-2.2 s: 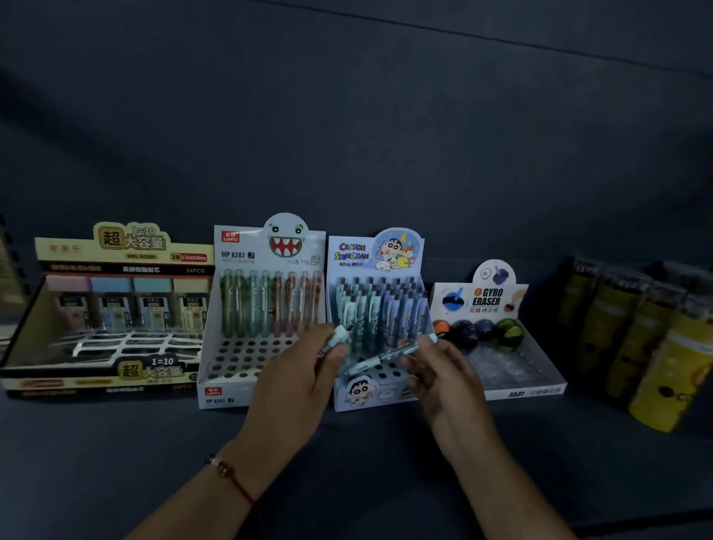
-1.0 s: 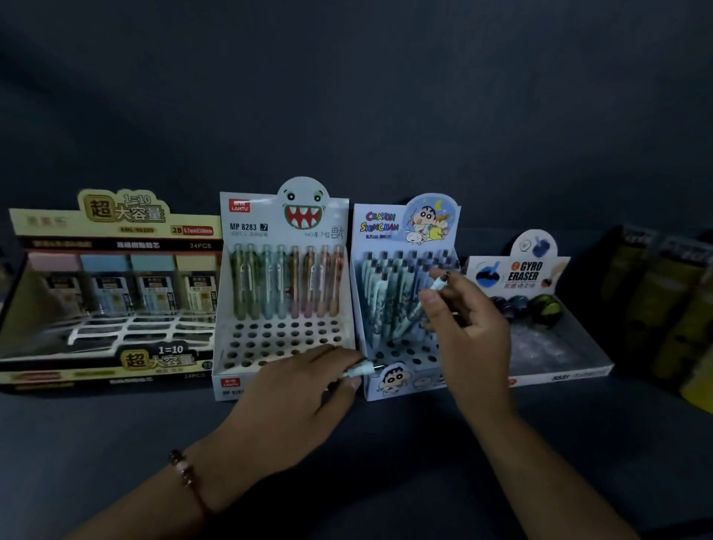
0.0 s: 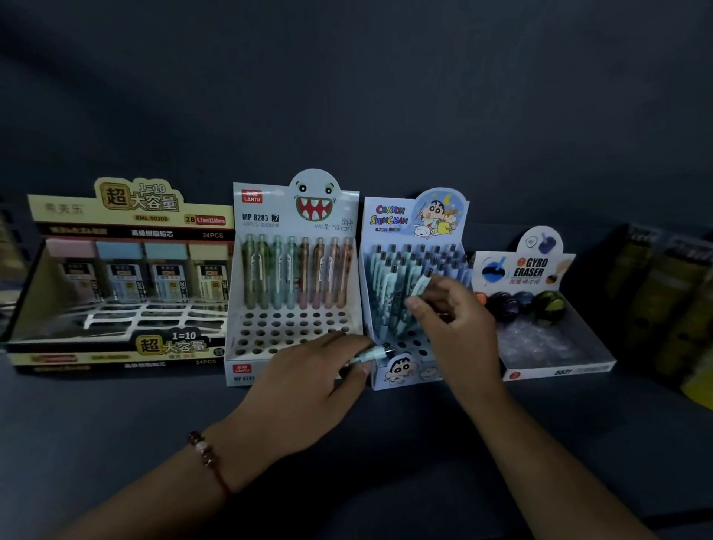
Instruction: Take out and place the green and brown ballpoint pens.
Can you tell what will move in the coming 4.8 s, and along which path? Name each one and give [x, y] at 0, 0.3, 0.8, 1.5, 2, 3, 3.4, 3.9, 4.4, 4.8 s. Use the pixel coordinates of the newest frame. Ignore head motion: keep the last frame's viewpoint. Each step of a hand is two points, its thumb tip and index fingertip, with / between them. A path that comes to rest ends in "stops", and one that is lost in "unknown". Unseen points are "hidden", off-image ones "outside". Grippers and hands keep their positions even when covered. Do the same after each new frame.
light blue patterned pen: hidden hidden hidden [358, 344] [414, 322] [429, 306] [423, 299] [417, 301] [420, 295] hidden
light blue patterned pen: [363, 357] [368, 355] [359, 350] [345, 352] [352, 347] [353, 354] [360, 359] [357, 358] [349, 348] [398, 320]
left hand: [367, 362]/[379, 339] [373, 362]/[384, 337] [365, 356]/[376, 332] [368, 352]/[379, 311] [372, 353]/[373, 367] [364, 356]/[371, 346] [370, 362]/[376, 359] [369, 363]/[374, 354] [363, 358]/[360, 344] [376, 364]/[368, 357]
right hand: [411, 298]/[424, 278] [406, 298]/[413, 279] [403, 306]/[407, 288] [378, 334]/[373, 327] [449, 293]/[442, 289] [438, 288]/[430, 273] [428, 278]/[429, 259] [425, 289]/[428, 266] [357, 342]/[356, 329] [425, 296]/[421, 279]

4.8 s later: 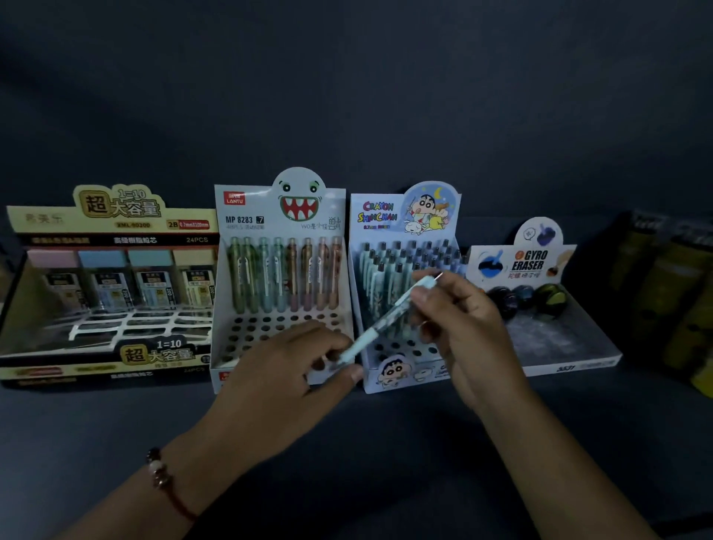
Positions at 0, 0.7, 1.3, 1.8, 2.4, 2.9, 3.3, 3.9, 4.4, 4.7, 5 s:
left hand: [363, 367]/[357, 359] [381, 415]/[389, 363] [382, 407]/[387, 356] [381, 409]/[384, 360] [554, 526]/[540, 472] unknown
right hand: [413, 295]/[410, 277] [401, 303]/[402, 277] [392, 296]/[397, 279] [383, 298]/[380, 287] [563, 406]/[544, 395] unknown

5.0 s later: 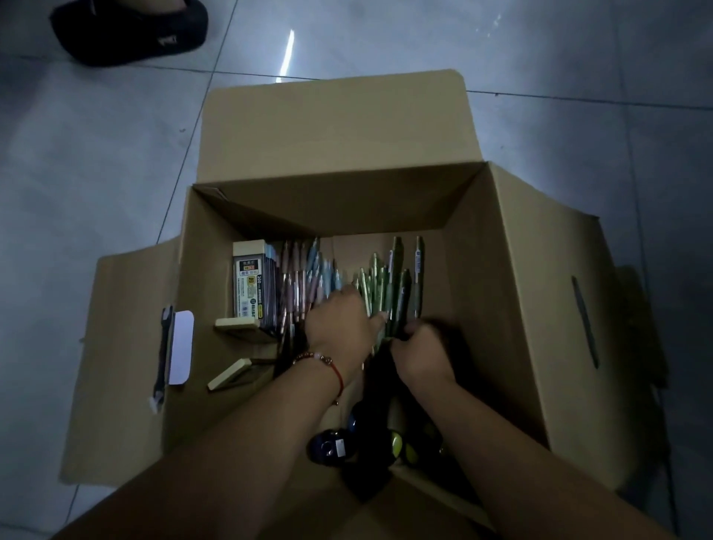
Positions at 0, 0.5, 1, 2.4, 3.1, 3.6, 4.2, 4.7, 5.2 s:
left hand: [385, 307]/[354, 302] [364, 289]/[364, 308] unknown
right hand: [393, 341]/[400, 331] [380, 314]/[383, 326] unknown

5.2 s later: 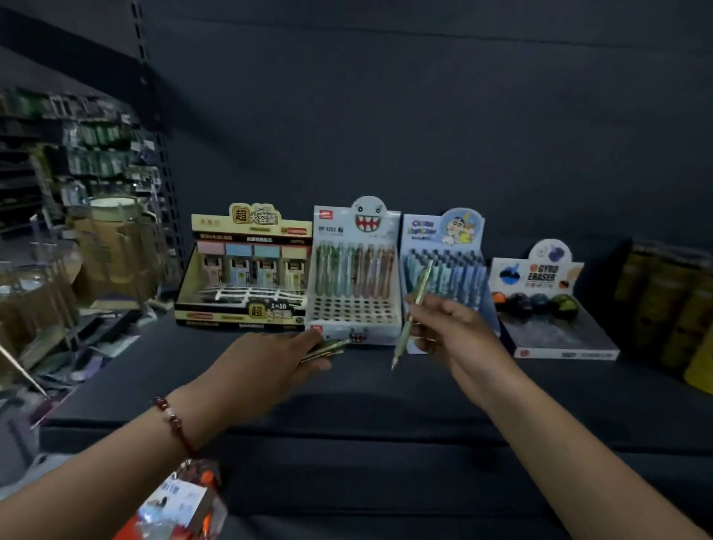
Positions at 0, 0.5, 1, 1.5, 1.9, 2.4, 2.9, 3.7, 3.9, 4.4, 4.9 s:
green ballpoint pen: [411, 316] [333, 258] [321, 273] [317, 270] [312, 265] stops
green ballpoint pen: [320, 352] [287, 306] [279, 297] [271, 292] [274, 293] [291, 278] [335, 251] [324, 262] [323, 263] [318, 269] [318, 268]
left hand: [328, 363]/[325, 334] [299, 318]/[293, 314] [294, 311]/[289, 312] [290, 310]/[280, 310] [292, 311]/[283, 314] [289, 309]/[269, 321] [289, 307]/[284, 316] stops
right hand: [409, 305]/[403, 305] [332, 256]/[336, 256] [319, 269]/[321, 277] [315, 273]/[323, 265] [281, 301]/[284, 296] [314, 268]/[312, 271] [356, 240]/[356, 241] [338, 254]/[340, 245] [336, 255]/[339, 247] [328, 261]/[331, 254] [324, 265]/[327, 264]

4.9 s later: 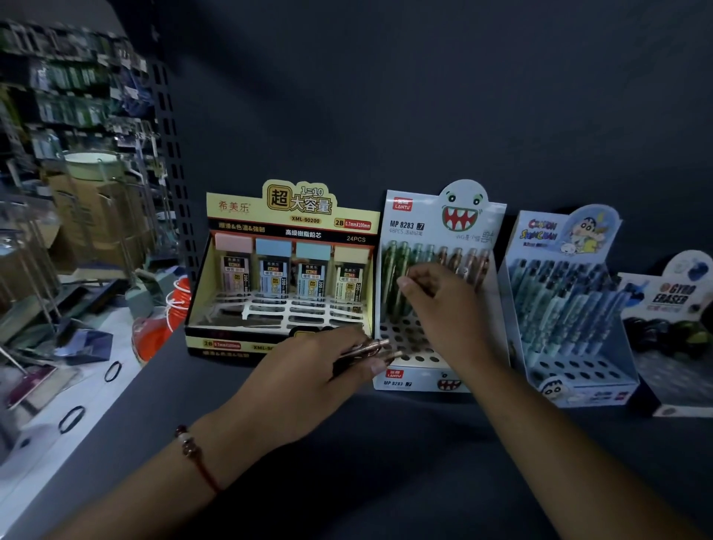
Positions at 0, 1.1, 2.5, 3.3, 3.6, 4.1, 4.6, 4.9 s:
brown ballpoint pen: [361, 350] [445, 273] [447, 287] [439, 291] [445, 290] stops
brown ballpoint pen: [381, 357] [355, 325] [362, 355] [359, 343] [367, 325] [445, 278] [467, 278] [464, 280]
left hand: [385, 362]/[359, 375] [356, 335]/[375, 325] [375, 363]/[386, 345] [373, 351]/[377, 347] [360, 328]/[357, 363] [380, 363]/[388, 346] [397, 409]/[413, 368] [396, 409]/[410, 370]
right hand: [401, 278]/[401, 274] [480, 251]/[470, 236] [463, 268]/[449, 235] [434, 269]/[438, 230] [374, 331]/[361, 312] [473, 246]/[466, 227] [477, 247]/[476, 217] [474, 253]/[473, 223]

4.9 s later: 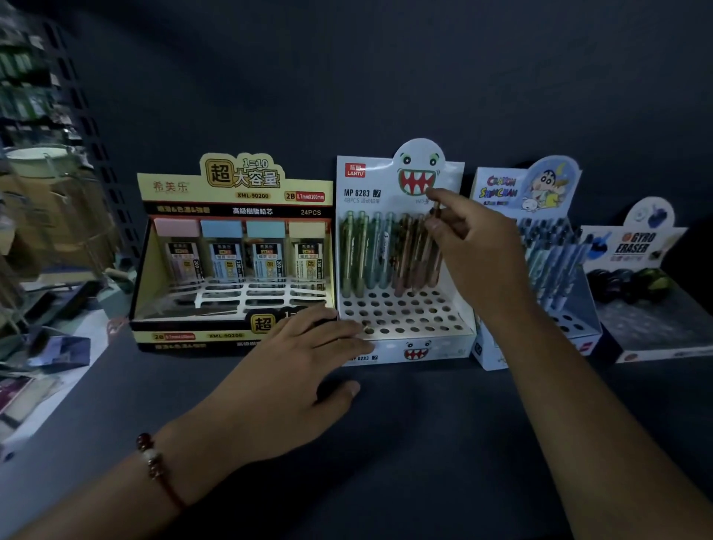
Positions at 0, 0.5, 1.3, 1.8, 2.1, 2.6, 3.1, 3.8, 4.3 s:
brown ballpoint pen: [423, 245] [415, 255] [414, 257] hidden hidden hidden hidden hidden hidden
left hand: [357, 383]/[373, 342] [355, 381]/[375, 342] [353, 392]/[372, 353] outside unknown
right hand: [431, 215]/[429, 185] [419, 232]/[414, 201] [425, 248]/[421, 211] outside unknown

